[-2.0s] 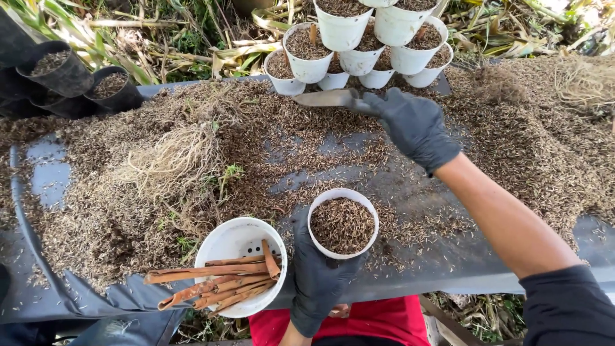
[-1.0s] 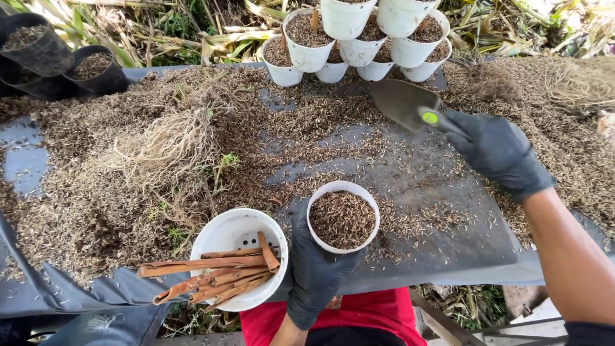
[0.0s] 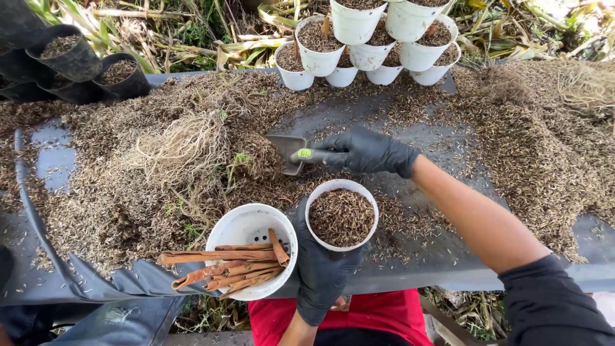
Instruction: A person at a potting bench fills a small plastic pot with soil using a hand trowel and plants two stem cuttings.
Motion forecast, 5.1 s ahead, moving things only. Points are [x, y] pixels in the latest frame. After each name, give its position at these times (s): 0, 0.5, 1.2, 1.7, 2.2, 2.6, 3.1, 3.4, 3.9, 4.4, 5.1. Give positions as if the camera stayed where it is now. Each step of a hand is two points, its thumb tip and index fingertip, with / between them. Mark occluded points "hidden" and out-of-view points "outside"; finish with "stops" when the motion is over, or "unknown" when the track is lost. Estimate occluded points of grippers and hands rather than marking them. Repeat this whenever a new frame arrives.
small white plastic pot of soil: [341, 216] [342, 213] [342, 209] [357, 195] [360, 196] [358, 195] [358, 193] [363, 196] [369, 193] [371, 194] [377, 183]
hand trowel with grey and green handle: [301, 155] [353, 143] [410, 177] [446, 159] [439, 171] [437, 172] [447, 160] [438, 177] [459, 163] [440, 183] [458, 167]
left hand: [369, 237]/[312, 195] [368, 232]/[316, 194] [372, 226]/[314, 189] [383, 219]/[331, 177] [348, 194]/[337, 172] [389, 220]/[336, 175] [389, 221]/[336, 175] [388, 222]/[336, 176] [395, 217]/[348, 174] [398, 219]/[354, 172] [403, 210]/[360, 163]
right hand: [327, 160]/[314, 148] [388, 155]/[371, 141] [456, 205]/[439, 166] [483, 197]/[476, 159] [483, 199]/[477, 164] [476, 203]/[470, 165] [479, 206]/[475, 167] [477, 214]/[473, 175] [481, 214]/[482, 177] [475, 223]/[480, 186] [482, 220]/[486, 184]

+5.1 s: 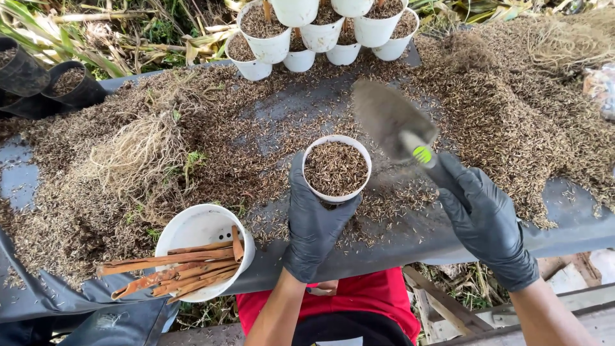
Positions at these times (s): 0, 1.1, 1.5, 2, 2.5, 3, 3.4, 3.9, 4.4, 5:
small white plastic pot of soil: [336, 170] [355, 174] stops
hand trowel with grey and green handle: [414, 146] [439, 146] [445, 147] [443, 146] [437, 145] [437, 144] [438, 143] [438, 144] stops
reddish-brown curled stem cutting: [152, 281] [152, 281] [152, 281] [152, 281] [152, 281] [162, 249] [159, 250] [144, 249] [125, 269] [183, 273]
long tan stem cutting: [167, 260] [167, 260] [167, 260] [167, 260] [167, 231] [176, 221] [175, 231] [163, 229] [168, 246] [209, 255]
left hand: [359, 196]/[305, 153] [368, 199]/[319, 153] [313, 243]/[297, 235] outside outside outside outside outside [25, 240]/[19, 247] [207, 271]/[191, 246]
right hand: [442, 198]/[442, 162] [467, 186]/[473, 160] [464, 181]/[475, 163] [461, 177]/[473, 168] [460, 176]/[470, 168] [464, 176]/[469, 165] [465, 175]/[471, 164] [467, 174]/[473, 162] [442, 198]/[440, 191] [202, 289]/[191, 248]

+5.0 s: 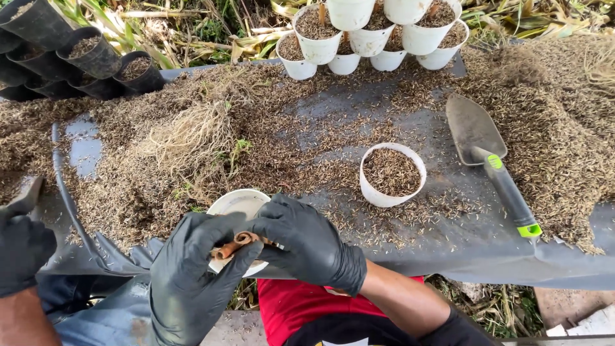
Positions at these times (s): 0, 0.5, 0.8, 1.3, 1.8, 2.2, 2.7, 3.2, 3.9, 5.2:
reddish-brown curled stem cutting: [225, 251] [224, 235] [209, 242] [316, 186] [354, 133] [361, 133] [353, 141] [354, 145] [353, 151] [355, 151]
long tan stem cutting: [250, 237] [258, 231] [288, 215] [522, 147] [483, 141] [462, 138] [454, 141] [463, 144] [464, 147] [443, 154]
left hand: [256, 247]/[245, 222] [230, 244]/[229, 227] [197, 257]/[174, 257] [315, 207]/[315, 186] [367, 130]/[365, 108] [392, 143]/[392, 129] [384, 145]/[386, 133] [385, 146]/[384, 140] [382, 149]/[381, 144] [386, 152]/[385, 146]
right hand: [247, 264]/[241, 225] [242, 262]/[239, 226] [272, 236]/[269, 224] [514, 151]/[516, 148] [484, 133]/[487, 128] [452, 131]/[459, 126] [442, 128]/[445, 127] [455, 128]/[455, 128] [447, 132]/[446, 131] [429, 142]/[428, 138]

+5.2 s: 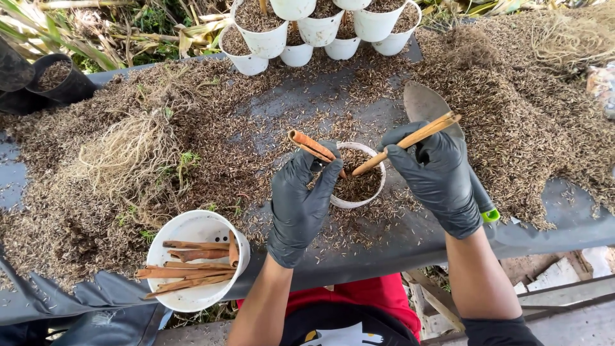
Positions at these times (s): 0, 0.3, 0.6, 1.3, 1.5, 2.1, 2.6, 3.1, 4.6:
long tan stem cutting: [406, 143] [417, 142] [409, 144] [409, 143] [414, 142] [416, 143] [413, 149] [408, 158] [403, 158]
right hand: [387, 142]/[385, 139] [396, 141]/[394, 141] [388, 140]/[390, 139] [385, 138]/[385, 135] [393, 140]/[393, 138] [396, 141]/[397, 139] [389, 146]/[385, 146] [390, 165]/[383, 157] [386, 163]/[375, 161]

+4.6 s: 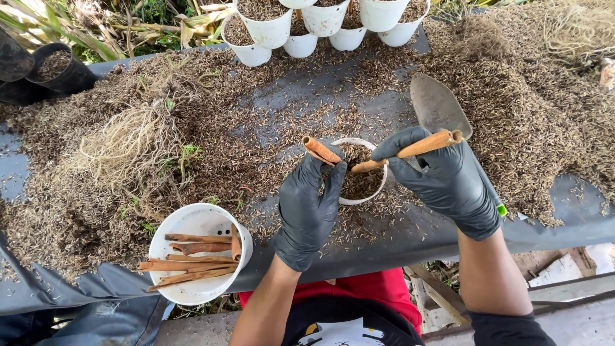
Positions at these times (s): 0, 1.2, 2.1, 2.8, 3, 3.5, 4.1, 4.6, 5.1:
reddish-brown curled stem cutting: [326, 154] [322, 156] [317, 158] [314, 159] [317, 158] [321, 161] [322, 160] [326, 159] [314, 156]
long tan stem cutting: [407, 152] [398, 150] [374, 140] [383, 148] [387, 150] [374, 153] [383, 160] [384, 157] [389, 155]
left hand: [339, 165]/[335, 149] [338, 167]/[330, 152] [335, 165]/[329, 159] [335, 166]/[328, 159] [338, 165]/[331, 158] [341, 166]/[332, 157] [342, 169]/[334, 161] [345, 167]/[337, 165] [336, 166]/[329, 159]
right hand: [390, 157]/[378, 156] [387, 153]/[382, 149] [362, 140]/[360, 139] [365, 152]/[364, 150] [369, 153]/[368, 150] [361, 154]/[356, 153] [364, 162]/[361, 159] [364, 159]/[362, 157] [368, 157]/[367, 156]

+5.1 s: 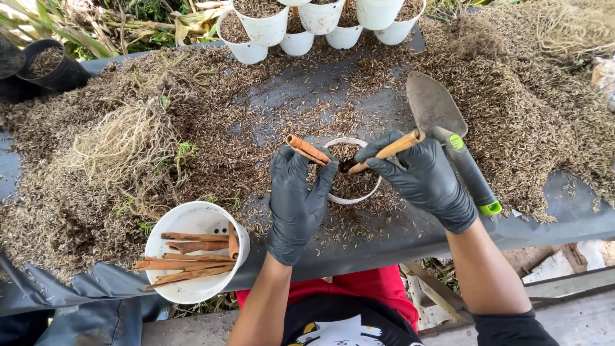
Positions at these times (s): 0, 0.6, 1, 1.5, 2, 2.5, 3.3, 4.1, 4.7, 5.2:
long tan stem cutting: [386, 152] [380, 150] [372, 146] [374, 158] [382, 152] [377, 152] [392, 150] stops
left hand: [334, 163]/[327, 156] [336, 161]/[330, 154] [335, 158]/[328, 158] [338, 166]/[333, 164] [339, 168]/[334, 158] [334, 162]/[324, 144] [326, 162]/[320, 152] [335, 162]/[329, 151] [336, 163]/[329, 150] [339, 178]/[323, 160]
right hand: [366, 154]/[364, 154] [360, 154]/[361, 152] [353, 152]/[354, 148] [357, 158]/[353, 158] [363, 151]/[363, 151] [361, 165]/[363, 147] [365, 155]/[367, 155] [373, 160]/[377, 155] [373, 160]/[377, 151] [382, 170]/[401, 137]

